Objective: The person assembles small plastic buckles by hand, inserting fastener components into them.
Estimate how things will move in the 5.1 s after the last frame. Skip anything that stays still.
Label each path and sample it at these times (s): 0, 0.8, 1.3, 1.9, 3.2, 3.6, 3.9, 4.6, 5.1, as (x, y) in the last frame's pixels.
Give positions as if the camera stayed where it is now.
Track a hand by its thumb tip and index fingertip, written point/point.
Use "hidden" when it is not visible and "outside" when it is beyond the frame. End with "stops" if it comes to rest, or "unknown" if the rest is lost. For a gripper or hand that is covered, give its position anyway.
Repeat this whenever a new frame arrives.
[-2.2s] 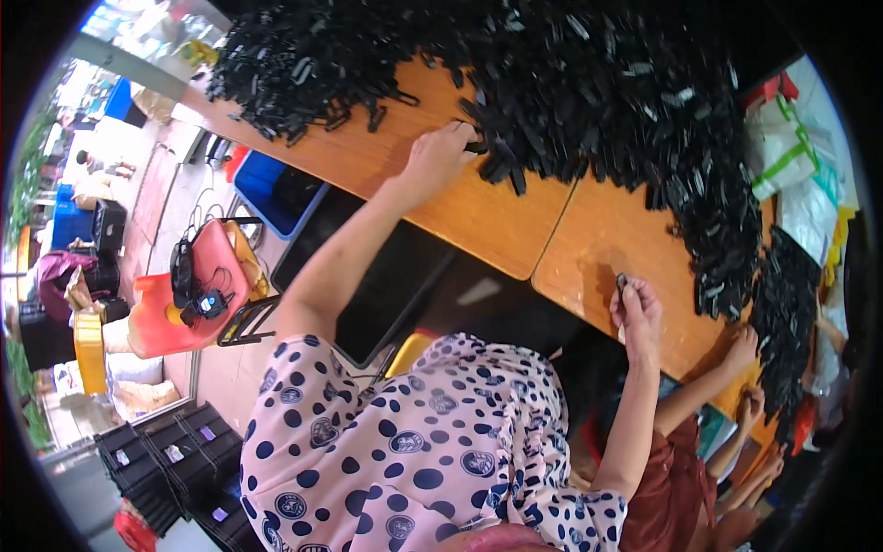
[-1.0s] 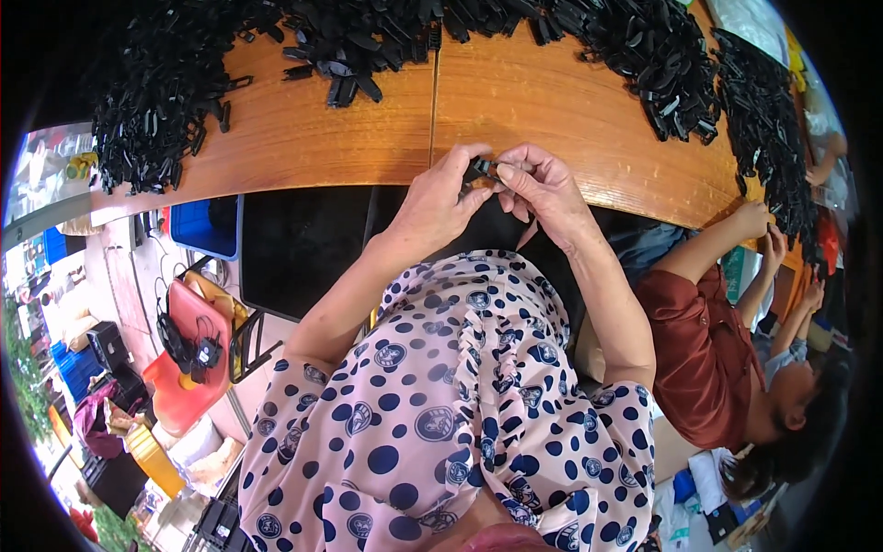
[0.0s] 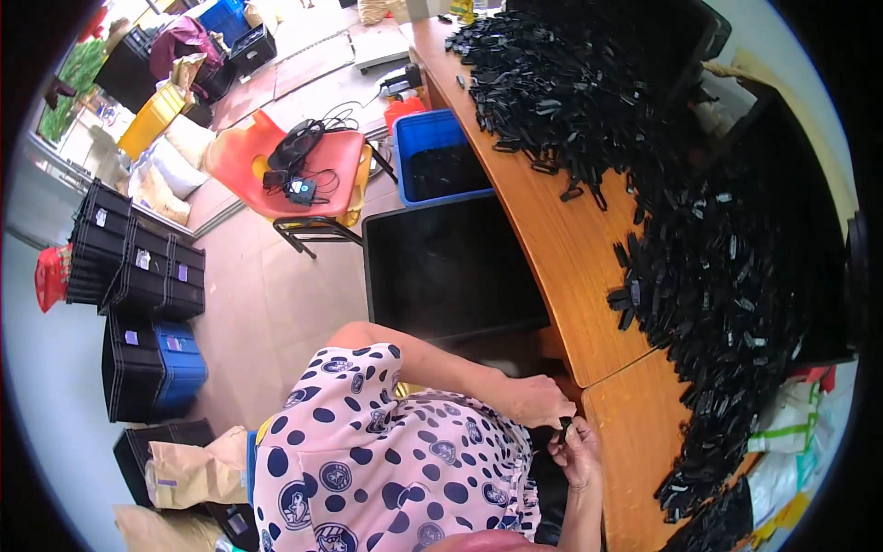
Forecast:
black plastic buckle body: (566, 421) (582, 401) hidden hidden hidden hidden hidden hidden hidden
black loop fastener: (563, 435) (574, 414) hidden hidden hidden hidden hidden hidden hidden
black plastic buckle body: hidden hidden hidden hidden (624, 333) (619, 419) (618, 428) (625, 426) (626, 423)
left hand: (556, 427)/(556, 414) (580, 403)/(589, 402) (492, 312)/(497, 297) (617, 296)/(626, 293) (630, 324)/(639, 323) (622, 415)/(624, 417) (618, 428)/(619, 425) stops
right hand: (568, 424)/(567, 430) (591, 409)/(555, 401) (556, 408)/(557, 384) (628, 479)/(634, 479) (656, 457)/(663, 466) (672, 456)/(666, 465) (675, 452)/(667, 452) (666, 455)/(662, 452) (656, 455)/(655, 447)

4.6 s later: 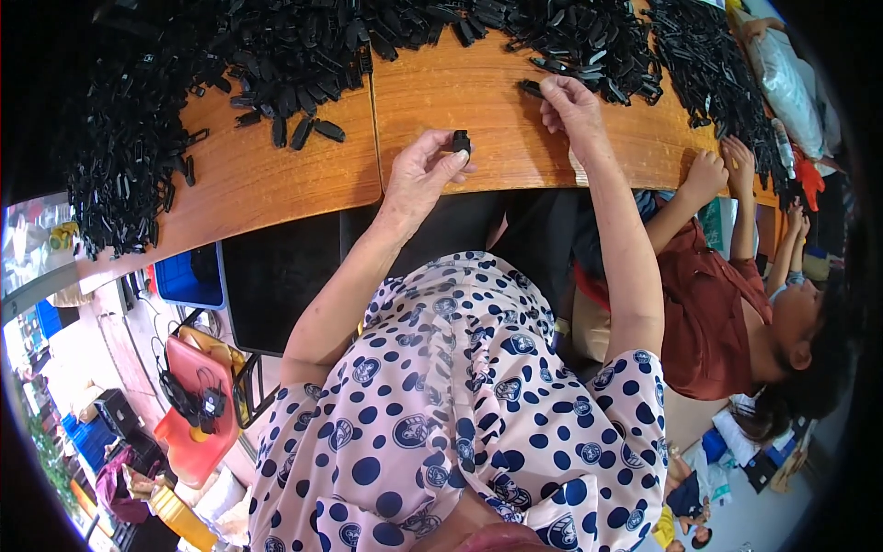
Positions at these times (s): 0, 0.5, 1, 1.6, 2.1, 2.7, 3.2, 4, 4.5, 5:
black plastic buckle body: (461, 144) (459, 140) (461, 157) (463, 207) (475, 212) (342, 178) (371, 176) (418, 175) hidden hidden
black loop fastener: (533, 90) (506, 106) (481, 153) (477, 208) (484, 226) hidden hidden hidden hidden hidden
black loop fastener: (527, 86) (518, 91) (512, 99) (512, 99) (512, 99) (512, 99) (510, 92) (496, 152) (473, 180) (455, 207)
black plastic buckle body: (328, 130) (328, 130) (328, 130) (328, 130) (328, 130) (328, 130) (339, 122) (455, 154) (461, 180) (446, 208)
left hand: (463, 154)/(465, 142) (458, 153)/(460, 139) (458, 173)/(457, 149) (453, 217)/(455, 194) (468, 221)/(469, 199) (355, 170)/(355, 162) (343, 124)/(329, 126) (454, 169)/(452, 147) (456, 191)/(457, 170) (445, 219)/(447, 197)
right hand: (545, 82)/(542, 85) (528, 104)/(518, 101) (498, 148)/(485, 144) (479, 206)/(485, 218) (495, 207)/(452, 213) (482, 183)/(482, 171) (511, 96)/(528, 87) (509, 147)/(497, 137) (483, 177)/(476, 179) (463, 203)/(463, 209)

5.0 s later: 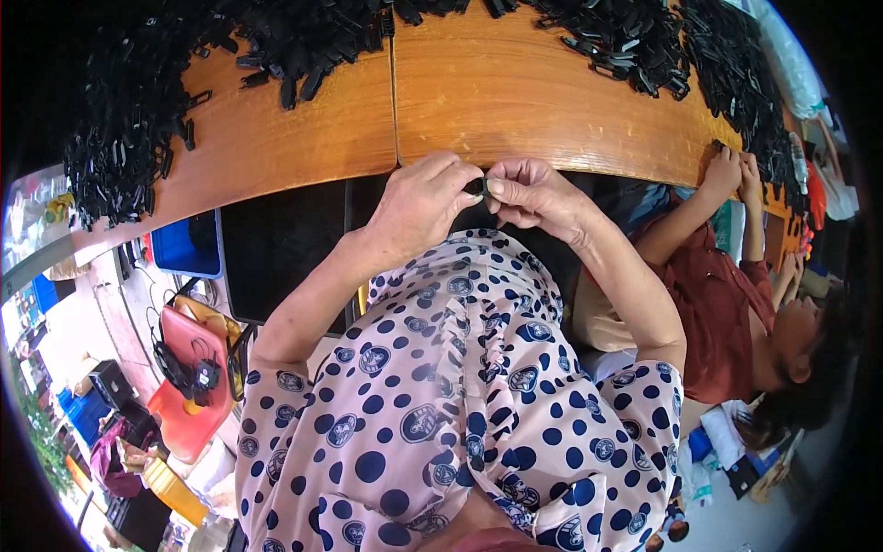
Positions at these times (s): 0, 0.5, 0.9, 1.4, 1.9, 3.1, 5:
black loop fastener: (486, 186) (419, 207) hidden hidden hidden hidden hidden
black plastic buckle body: (475, 186) (424, 189) (263, 247) hidden hidden hidden hidden
black plastic buckle body: hidden hidden hidden (321, 75) (376, 112) (469, 143) (302, 145)
black loop fastener: hidden hidden hidden (615, 64) (494, 87) (493, 144) hidden
left hand: (470, 197)/(474, 174) (416, 197)/(437, 177) (275, 240)/(266, 230) (322, 83)/(313, 74) (375, 91)/(377, 81) (468, 160)/(466, 136) (323, 138)/(320, 129)
right hand: (490, 182)/(489, 189) (439, 191)/(411, 212) (479, 163)/(474, 139) (612, 79)/(616, 73) (506, 98)/(498, 85) (505, 138)/(490, 138) (599, 78)/(603, 49)

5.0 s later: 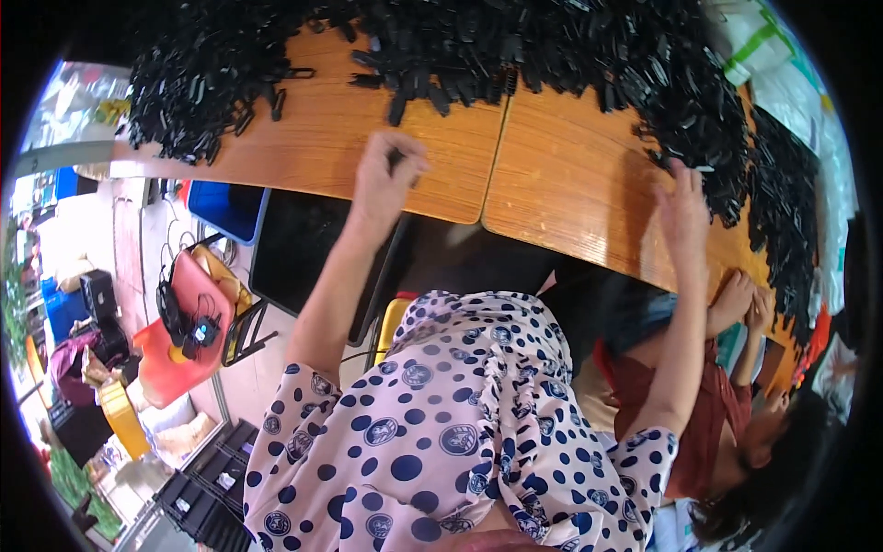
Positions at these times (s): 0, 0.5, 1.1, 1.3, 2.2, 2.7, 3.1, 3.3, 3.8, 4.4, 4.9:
black plastic buckle body: (396, 160) (440, 179) (506, 211) (511, 227) hidden hidden hidden hidden hidden hidden hidden
black plastic buckle body: (397, 109) (406, 105) (540, 182) (550, 189) (541, 235) (532, 247) (362, 241) hidden hidden hidden hidden
black loop fastener: hidden (673, 135) (564, 187) (564, 195) (551, 238) (533, 268) hidden hidden hidden hidden hidden
black plastic buckle body: hidden hidden hidden hidden hidden hidden hidden hidden (362, 78) (535, 202) (538, 236)
black loop fastener: hidden hidden hidden hidden hidden hidden hidden (648, 143) (643, 143) (557, 213) (552, 241)
left hand: (417, 161)/(417, 151) (412, 113)/(398, 99) (533, 172)/(531, 167) (555, 199)/(548, 178) (538, 244)/(543, 224) (526, 254)/(533, 240) (374, 248)/(371, 235) (325, 241)/(313, 227) (362, 86)/(360, 70) (524, 214)/(534, 193) (529, 244)/(538, 228)
right hand: (665, 184)/(676, 160) (660, 132)/(673, 121) (579, 191)/(583, 185) (578, 197)/(581, 190) (555, 235)/(558, 232) (556, 257)/(507, 258) (553, 200)/(560, 175) (647, 153)/(657, 143) (638, 147)/(642, 140) (568, 214)/(560, 210) (558, 243)/(556, 244)

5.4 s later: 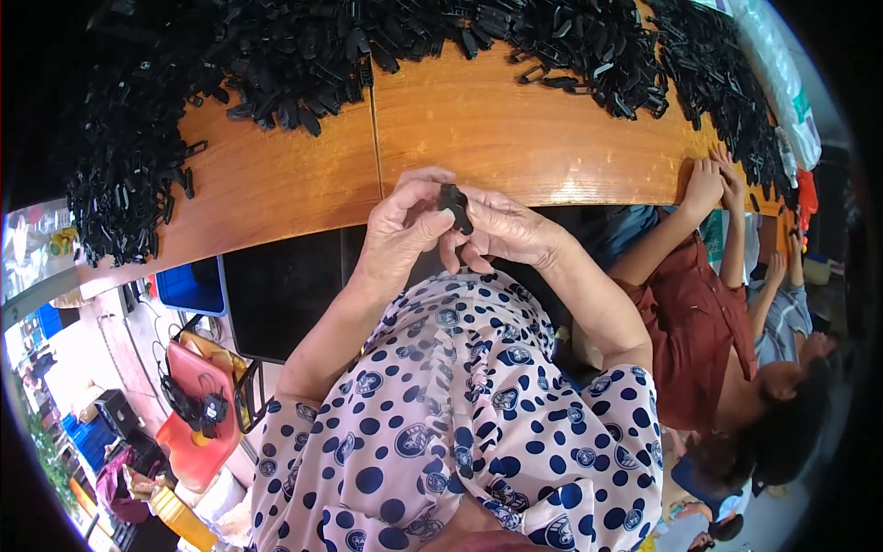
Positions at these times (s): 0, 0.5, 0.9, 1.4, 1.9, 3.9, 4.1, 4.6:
black plastic buckle body: (453, 201) (344, 172) (358, 172) (375, 172) (416, 182) hidden hidden hidden
black plastic buckle body: hidden hidden (317, 123) (395, 139) (459, 159) hidden hidden hidden
black loop fastener: hidden hidden (557, 69) (467, 118) (484, 164) hidden hidden hidden
black plastic buckle body: hidden hidden hidden hidden hidden (294, 121) (303, 131) (446, 141)
black loop fastener: hidden hidden hidden hidden (586, 99) (543, 103) (542, 118) (477, 140)
left hand: (446, 216)/(448, 191) (363, 170)/(366, 161) (306, 130)/(308, 112) (386, 138)/(394, 112) (460, 178)/(461, 151) (298, 130)/(287, 117) (305, 140)/(295, 125) (437, 142)/(440, 134)
right hand: (471, 202)/(431, 219) (512, 143)/(518, 117) (563, 77)/(558, 61) (476, 116)/(475, 107) (501, 165)/(494, 151) (544, 107)/(546, 96) (541, 120)/(549, 112) (473, 145)/(466, 130)

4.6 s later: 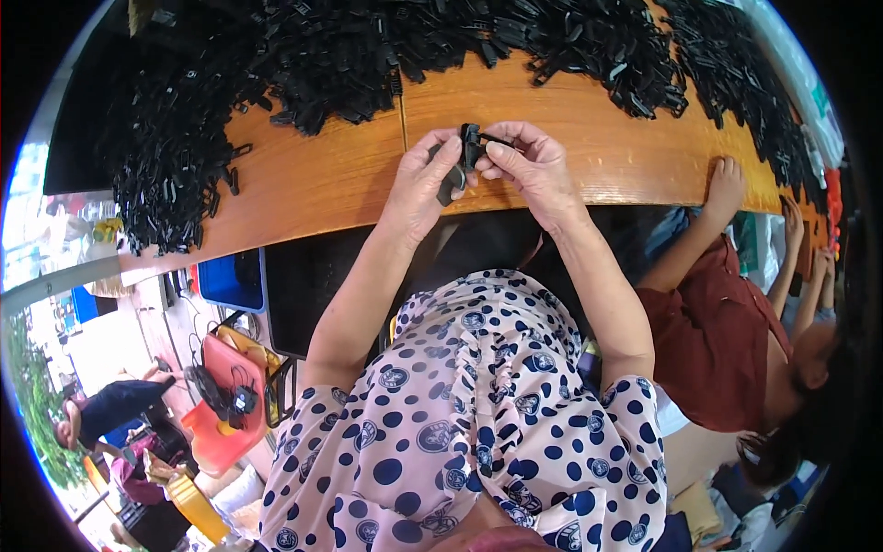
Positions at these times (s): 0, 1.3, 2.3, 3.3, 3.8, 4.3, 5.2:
black plastic buckle body: (469, 144) (466, 221) hidden hidden hidden hidden hidden
black loop fastener: (497, 141) (477, 221) hidden hidden hidden hidden hidden
black plastic buckle body: hidden hidden hidden hidden (388, 147) (432, 173) (477, 158)
black loop fastener: hidden hidden hidden hidden (552, 73) (541, 69) (496, 153)
left hand: (459, 143)/(464, 137) (466, 232)/(463, 212) (333, 290)/(322, 282) (294, 119)/(289, 106) (401, 158)/(397, 135) (444, 180)/(438, 162) (482, 172)/(479, 144)
right hand: (493, 146)/(488, 133) (480, 214)/(489, 216) (631, 272)/(636, 253) (737, 276)/(740, 273) (601, 343)/(599, 347) (558, 90)/(545, 75) (517, 150)/(520, 142)

